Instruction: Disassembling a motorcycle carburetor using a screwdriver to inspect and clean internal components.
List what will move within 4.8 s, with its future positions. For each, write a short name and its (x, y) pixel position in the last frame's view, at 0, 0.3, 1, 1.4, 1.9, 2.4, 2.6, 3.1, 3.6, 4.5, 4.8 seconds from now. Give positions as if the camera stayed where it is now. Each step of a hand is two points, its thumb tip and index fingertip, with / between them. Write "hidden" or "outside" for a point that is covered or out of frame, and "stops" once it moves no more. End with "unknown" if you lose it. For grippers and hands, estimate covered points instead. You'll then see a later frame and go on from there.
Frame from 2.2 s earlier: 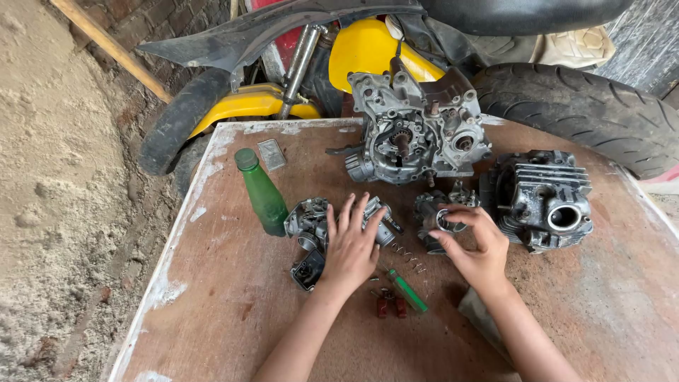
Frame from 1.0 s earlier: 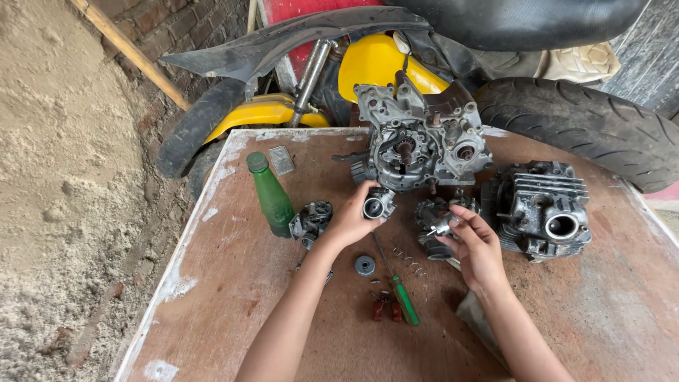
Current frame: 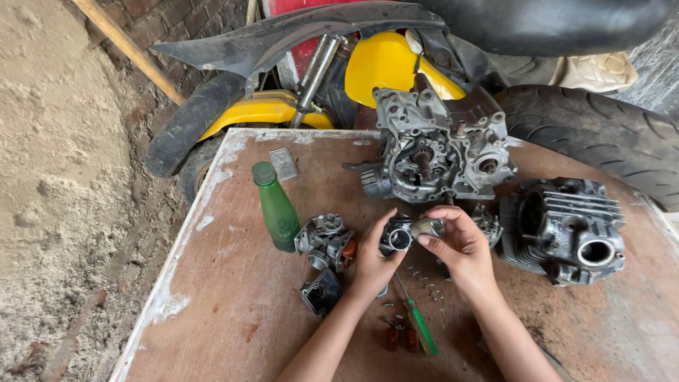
cylindrical metal throttle slide: (428, 228) (409, 238) (404, 245) stops
right hand: (419, 242)/(429, 218) (403, 254)/(413, 221) (403, 260)/(410, 232) (400, 259)/(406, 233) (393, 254)/(393, 234) (394, 250)/(390, 237) (396, 251)/(390, 239) (402, 251)/(394, 236) (405, 253)/(400, 239) (402, 253)/(395, 239) (396, 252)/(391, 235)

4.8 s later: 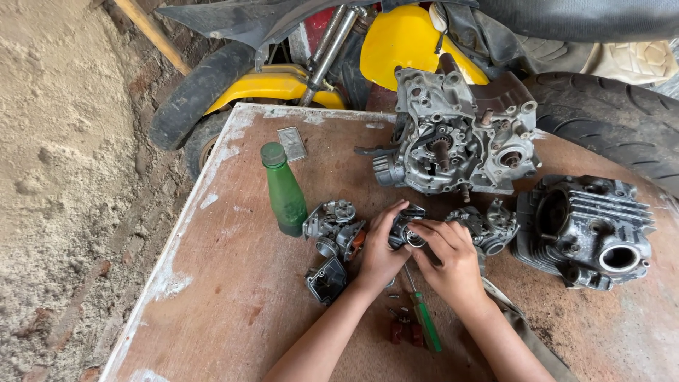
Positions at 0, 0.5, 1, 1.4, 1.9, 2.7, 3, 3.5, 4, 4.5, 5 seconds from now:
metal coil spring: hidden hidden hidden hidden hidden (432, 274) (432, 274) (424, 269) (427, 249) (427, 229) (419, 233)
right hand: (411, 243)/(407, 226) (411, 242)/(405, 227) (410, 247)/(409, 217) (409, 242)/(411, 223) (412, 246)/(411, 224) (450, 236)/(442, 231) (445, 254)/(435, 252) (435, 268)/(424, 259) (434, 264)/(415, 242) (440, 236)/(427, 218) (429, 236)/(413, 226)

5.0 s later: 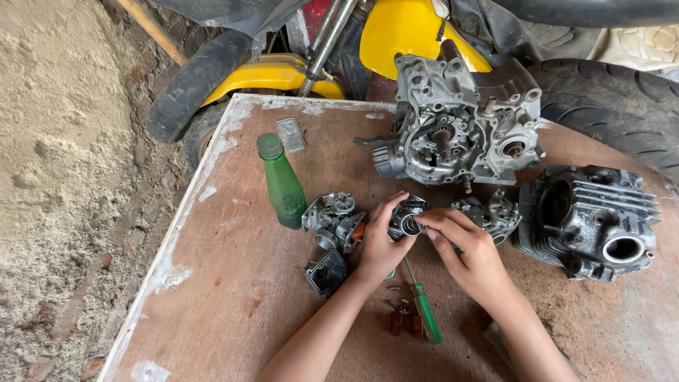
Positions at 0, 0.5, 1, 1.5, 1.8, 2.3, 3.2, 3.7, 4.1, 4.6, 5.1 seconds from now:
silver carburetor body: (407, 218) (407, 217) (407, 218) (408, 218) (406, 218) (407, 215) (408, 214) (411, 215) (418, 217) (414, 234) (414, 234)
left hand: (415, 233)/(410, 195) (415, 235)/(411, 195) (425, 237)/(412, 193) (425, 236)/(410, 195) (423, 231)/(407, 195) (416, 230)/(409, 193) (408, 232)/(409, 189) (410, 239)/(418, 193) (409, 241)/(422, 197) (392, 266)/(402, 240) (393, 269)/(397, 247)
right hand: (432, 230)/(415, 220) (421, 235)/(413, 219) (422, 234)/(416, 217) (424, 236)/(416, 220) (441, 227)/(431, 212) (448, 249)/(440, 244) (414, 249)/(423, 211) (418, 246)/(426, 213) (427, 249)/(430, 214) (436, 253)/(430, 220) (440, 269)/(437, 232)

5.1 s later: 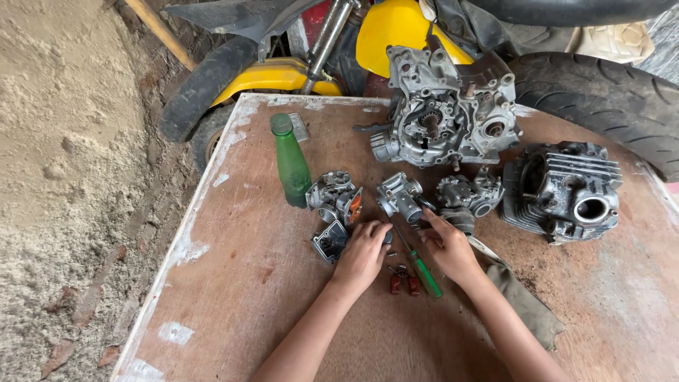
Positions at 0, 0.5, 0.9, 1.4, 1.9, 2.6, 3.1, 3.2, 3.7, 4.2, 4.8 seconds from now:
reddish-brown carburetor float: (403, 282) (403, 282) (403, 282) (403, 282) (403, 282) (400, 279) (395, 248) stops
small metal float needle: (392, 254) (392, 254) (392, 254) (392, 254) (395, 251) (400, 248) (405, 235) stops
left hand: (387, 246)/(390, 226) (375, 233)/(382, 224) (375, 237)/(381, 222) (375, 239)/(382, 227) (388, 257)/(385, 247) (396, 280)/(392, 266) (392, 244)/(392, 229) (388, 245)/(395, 229) (383, 236)/(400, 224) stops
right hand: (428, 243)/(425, 210) (422, 250)/(420, 223) (423, 251)/(420, 230) (408, 258)/(398, 248) (412, 268)/(409, 264) (409, 256)/(406, 250) (414, 244)/(408, 237) (412, 244)/(407, 236) (408, 240)/(405, 231) stops

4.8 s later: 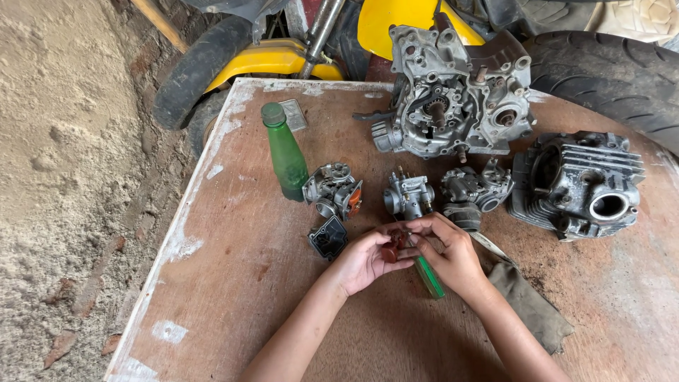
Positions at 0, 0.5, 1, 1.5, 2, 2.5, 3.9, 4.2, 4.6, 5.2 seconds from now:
reddish-brown carburetor float: (395, 245) (393, 243) (391, 235) (390, 238) (391, 242) (387, 243) (401, 182) (401, 161) (424, 162) (433, 165)
small metal float needle: (410, 231) (409, 228) (411, 230) (408, 232) (407, 237) (406, 236) (419, 166) (434, 154) (445, 151) (450, 152)
left hand: (387, 237)/(405, 227) (394, 232)/(398, 221) (402, 239)/(397, 218) (402, 239)/(397, 221) (403, 239)/(399, 223) (399, 237)/(391, 231) (412, 167)/(408, 158) (403, 162)/(390, 132) (432, 164)/(429, 136) (446, 167)/(441, 142)
right hand: (411, 240)/(409, 230) (416, 236)/(411, 228) (415, 233)/(412, 225) (416, 232)/(413, 227) (416, 239)/(411, 230) (407, 241)/(407, 228) (424, 170)/(418, 164) (440, 154)/(435, 149) (447, 156)/(449, 149) (450, 157)/(460, 154)

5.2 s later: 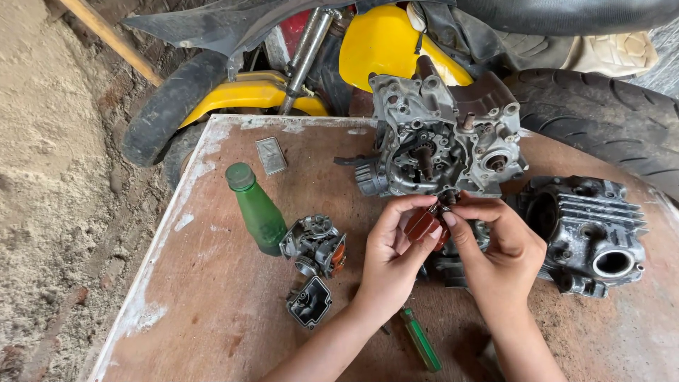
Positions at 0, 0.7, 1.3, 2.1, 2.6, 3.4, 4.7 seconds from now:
reddish-brown carburetor float: (426, 226) (429, 240) (421, 247) (414, 238) (414, 236) (417, 233) (422, 234)
small metal float needle: (445, 210) (446, 219) (441, 226) (438, 222) stops
left hand: (442, 231)/(435, 201) (445, 242)/(443, 212) (431, 247)/(432, 227) (424, 242)/(421, 217) (424, 237)/(420, 215) (427, 237)/(423, 210) (420, 236)/(422, 207)
right hand: (445, 215)/(457, 214) (453, 226)/(462, 230) (450, 236)/(456, 241) (441, 231)/(446, 224) (442, 231)/(447, 226) (441, 226)/(445, 218) (450, 231)/(452, 224)

